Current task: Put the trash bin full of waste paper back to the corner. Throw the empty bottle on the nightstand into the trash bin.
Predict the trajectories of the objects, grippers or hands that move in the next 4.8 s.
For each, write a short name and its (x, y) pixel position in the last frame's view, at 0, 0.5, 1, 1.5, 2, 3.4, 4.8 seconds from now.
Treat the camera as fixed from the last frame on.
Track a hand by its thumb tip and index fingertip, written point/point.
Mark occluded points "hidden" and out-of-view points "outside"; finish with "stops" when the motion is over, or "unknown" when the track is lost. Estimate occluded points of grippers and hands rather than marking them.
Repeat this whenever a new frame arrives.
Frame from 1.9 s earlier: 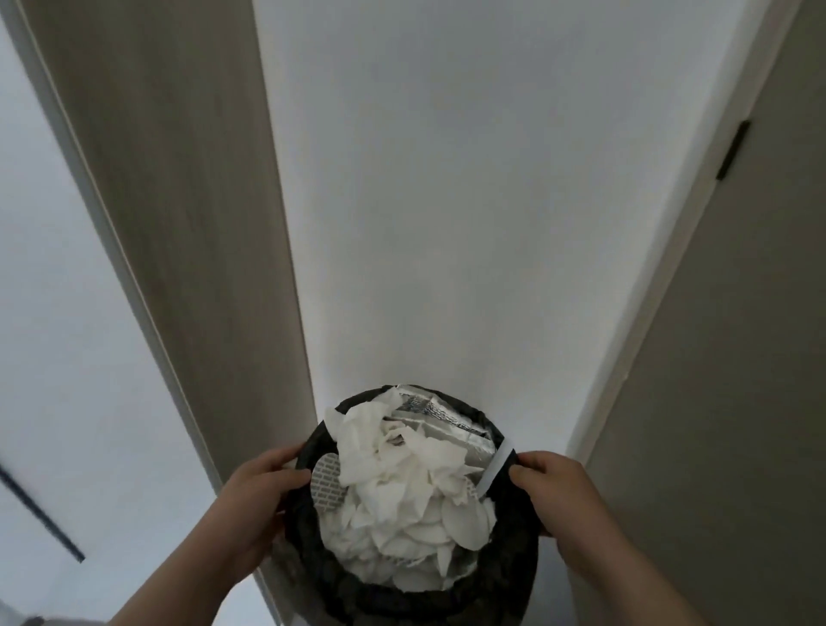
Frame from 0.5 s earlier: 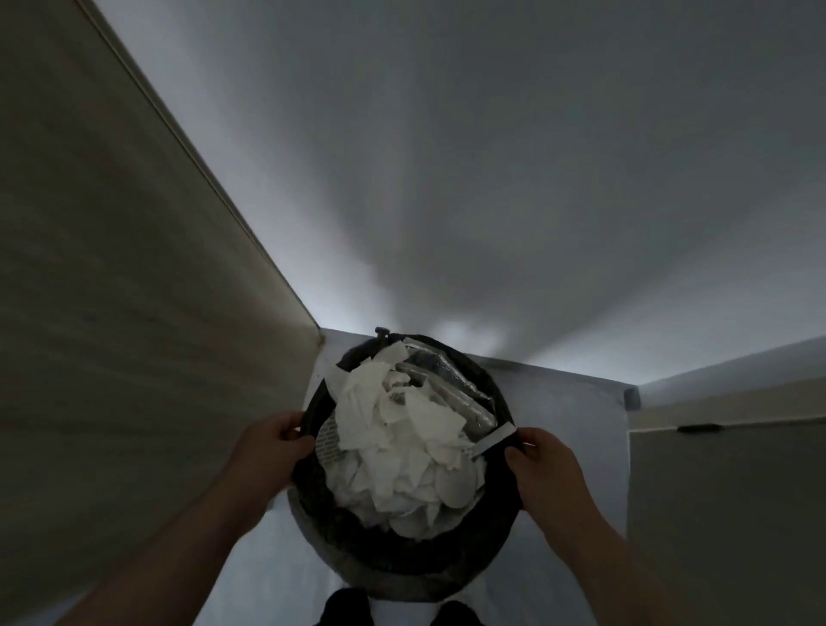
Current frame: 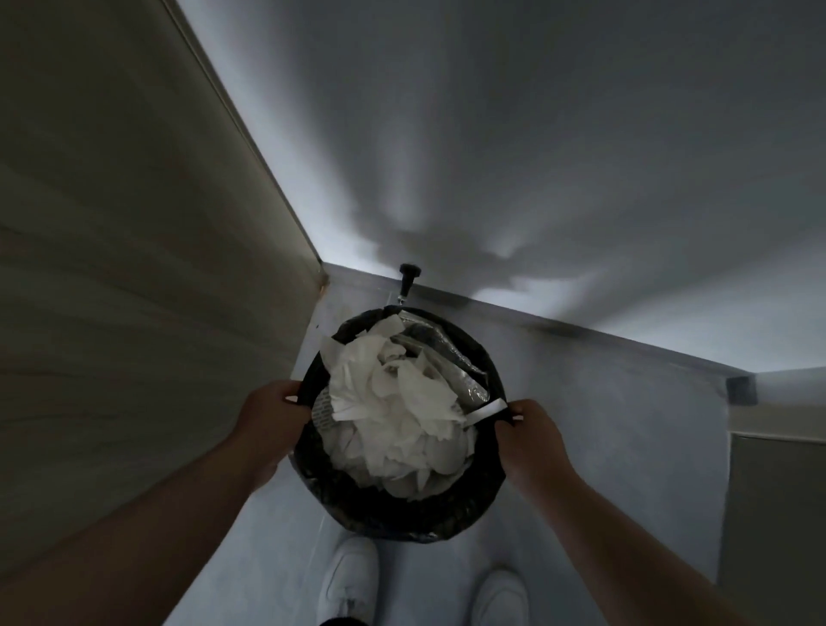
black-lined trash bin full of waste paper: (399, 421) (370, 369) (369, 360) (365, 371) (365, 371) hidden hidden
left hand: (310, 411)/(324, 394) (291, 360)/(304, 342) (296, 348)/(309, 333) (335, 313)/(313, 291) unknown
right hand: (504, 419)/(498, 412) (454, 372)/(452, 370) (445, 370)/(440, 368) (443, 339)/(475, 317) unknown

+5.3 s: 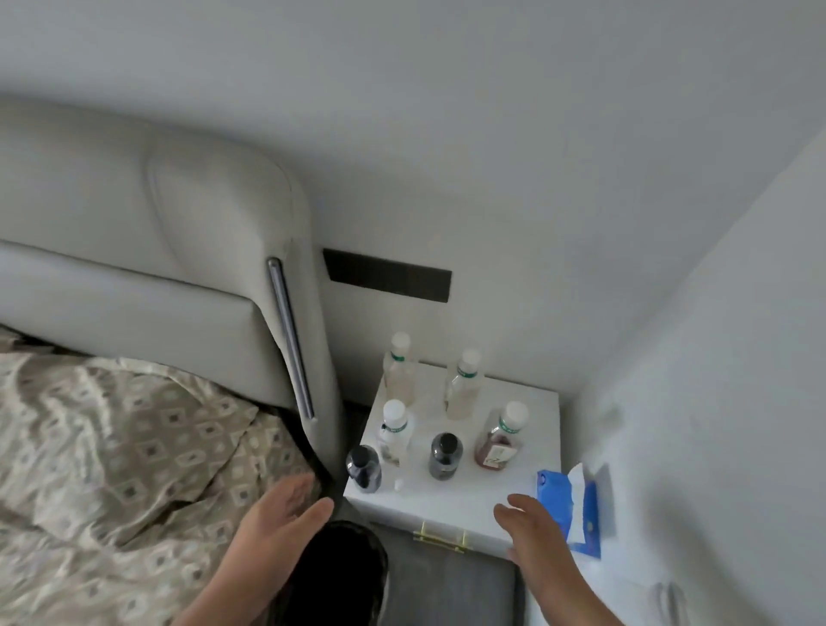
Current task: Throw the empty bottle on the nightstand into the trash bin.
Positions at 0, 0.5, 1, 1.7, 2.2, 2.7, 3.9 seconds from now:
small dark bottle with black cap: (364, 469) (366, 465) (361, 471) (303, 553) hidden hidden hidden
small dark bottle with black cap: (444, 456) (444, 456) (444, 454) (356, 561) (344, 552) (347, 560) hidden
left hand: (337, 515)/(320, 485) (381, 455)/(378, 446) (358, 462)/(352, 447) (293, 547)/(287, 533) (306, 561)/(307, 554) (317, 561)/(320, 555) (403, 434)/(372, 382)
right hand: (489, 511)/(502, 494) (445, 450)/(463, 425) (434, 445)/(447, 433) (334, 572)/(338, 550) (328, 558)/(336, 544) (334, 558)/(339, 552) (403, 489)/(408, 476)

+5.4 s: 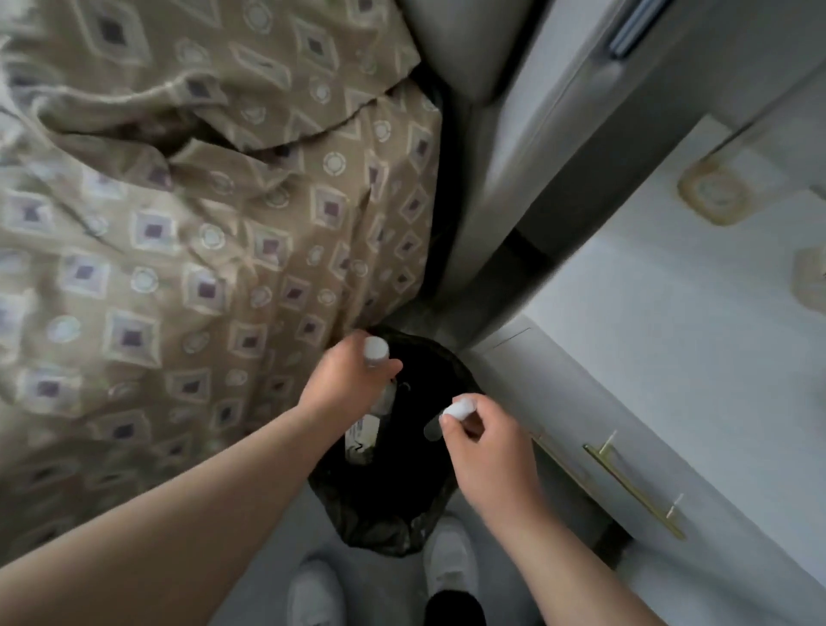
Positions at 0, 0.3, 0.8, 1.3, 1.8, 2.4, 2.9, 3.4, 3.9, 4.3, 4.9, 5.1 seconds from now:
clear plastic bottle with white cap: (369, 403) (374, 391) (367, 443) stops
tiny clear spray bottle: (448, 418) (441, 422) (417, 394) (391, 420) hidden hidden hidden hidden hidden hidden hidden hidden
clear plastic bottle with white cap: (810, 278) (810, 278) (810, 278) (810, 278) (810, 278) (810, 278) (810, 278) outside (488, 213) (302, 359) (376, 372) (372, 377)
plastic bottle with brown tea residue: outside outside outside outside outside outside outside outside outside (496, 355) (426, 384) (421, 383)
left hand: (399, 358)/(376, 350) (387, 385)/(369, 368) (346, 398)/(327, 367) (340, 410)/(327, 380) (494, 357)/(462, 289) (745, 342)/(689, 259) outside outside unknown
right hand: (443, 417)/(443, 421) (435, 420)/(442, 428) (414, 388)/(414, 399) (410, 388)/(410, 389) (586, 376)/(547, 353) unknown

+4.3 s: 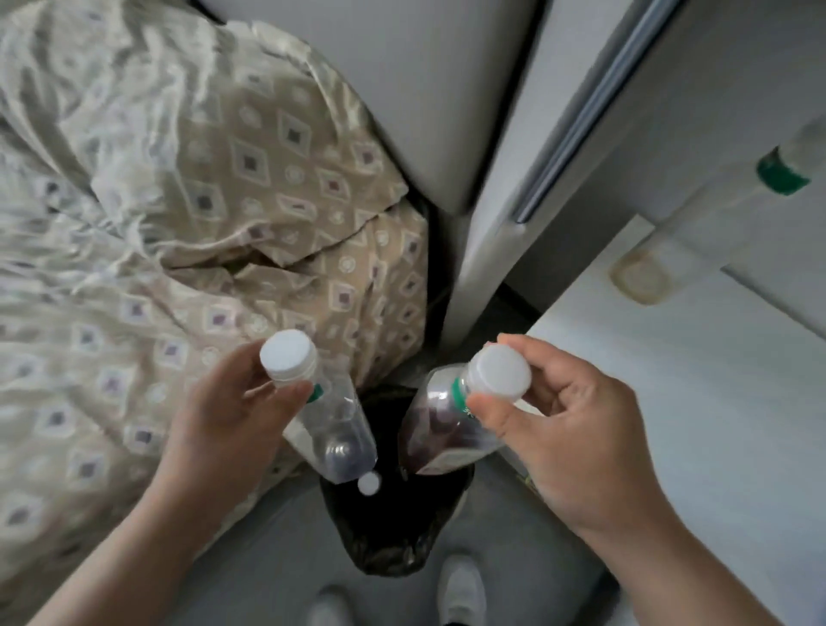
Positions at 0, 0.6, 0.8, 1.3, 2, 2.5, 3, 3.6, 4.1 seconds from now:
clear plastic bottle with white cap: (320, 413) (378, 417) (377, 421) (385, 431) (380, 412) stops
plastic bottle with brown tea residue: (457, 413) (421, 430) (419, 429) (437, 453) stops
clear plastic bottle with white cap: (703, 226) (703, 226) (703, 226) (703, 226) (703, 226) (703, 226) (731, 222) (503, 327) (380, 447)
left hand: (317, 385)/(309, 350) (375, 394)/(367, 379) (373, 391)/(368, 377) (377, 394)/(369, 381) (600, 360)/(572, 296) (627, 381)/(582, 296) (621, 377)/(583, 294) (422, 524)/(431, 495) (332, 542)/(329, 532)
right hand: (460, 414)/(488, 352) (398, 400)/(407, 378) (401, 404)/(412, 388) (408, 401)/(413, 392) (744, 300)/(727, 289) outside outside (521, 296)/(546, 251) (364, 413)/(371, 391)

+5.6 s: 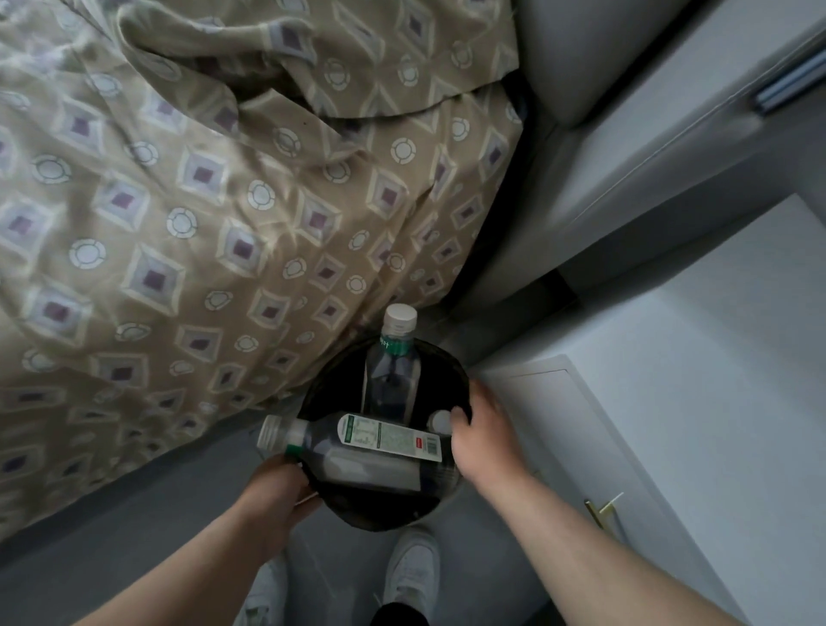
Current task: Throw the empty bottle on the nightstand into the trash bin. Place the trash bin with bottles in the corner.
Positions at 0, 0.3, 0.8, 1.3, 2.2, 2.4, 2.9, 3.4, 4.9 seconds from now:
beige trash bin with black liner: (385, 432) (385, 437) (346, 479) hidden hidden hidden hidden hidden hidden
clear plastic bottle with white cap: (392, 370) (392, 370) (343, 382) hidden hidden hidden hidden hidden hidden
plastic bottle with brown tea residue: (441, 423) (441, 423) (417, 476) hidden hidden hidden hidden hidden hidden
clear plastic bottle with white cap: (361, 453) (361, 453) (290, 506) hidden hidden hidden hidden hidden hidden
left hand: (307, 484)/(323, 456) (306, 474)/(317, 448) (186, 523)/(207, 503) unknown
right hand: (454, 405)/(454, 379) (454, 376)/(447, 379) (447, 407)/(442, 403) unknown

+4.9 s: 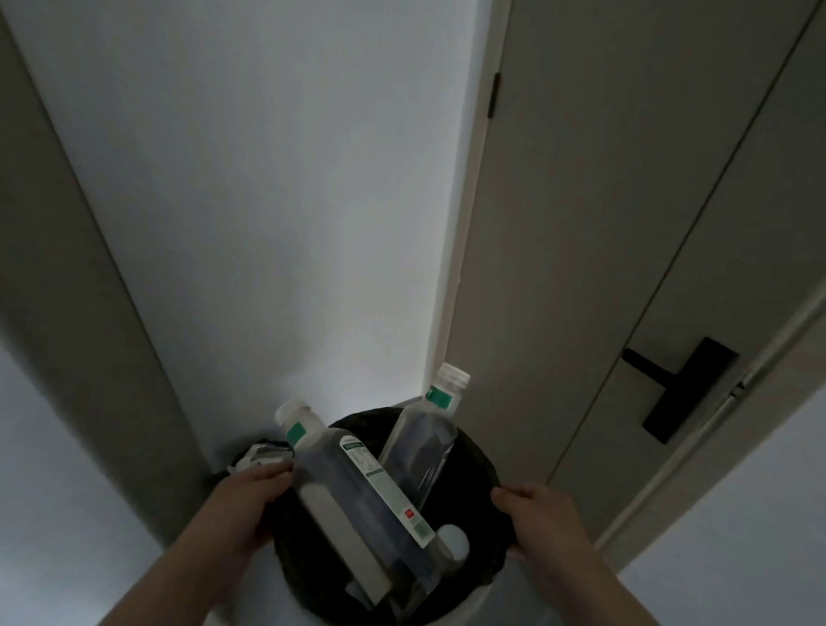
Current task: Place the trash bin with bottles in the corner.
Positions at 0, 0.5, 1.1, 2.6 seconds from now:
beige trash bin with black liner: (391, 523) (392, 396) (383, 341) (349, 435)
clear plastic bottle with white cap: (423, 439) (400, 342) (389, 311) (349, 414)
plastic bottle with brown tea residue: (449, 545) (435, 403) (413, 344) (366, 433)
clear plastic bottle with white cap: (361, 506) (368, 397) (368, 346) (339, 441)
left hand: (297, 484)/(312, 476) (313, 392)/(323, 385) (334, 344)/(340, 339) (319, 444)/(319, 441)
right hand: (491, 496)/(486, 501) (454, 371)/(448, 374) (430, 329)/(424, 329) (371, 423)/(374, 422)

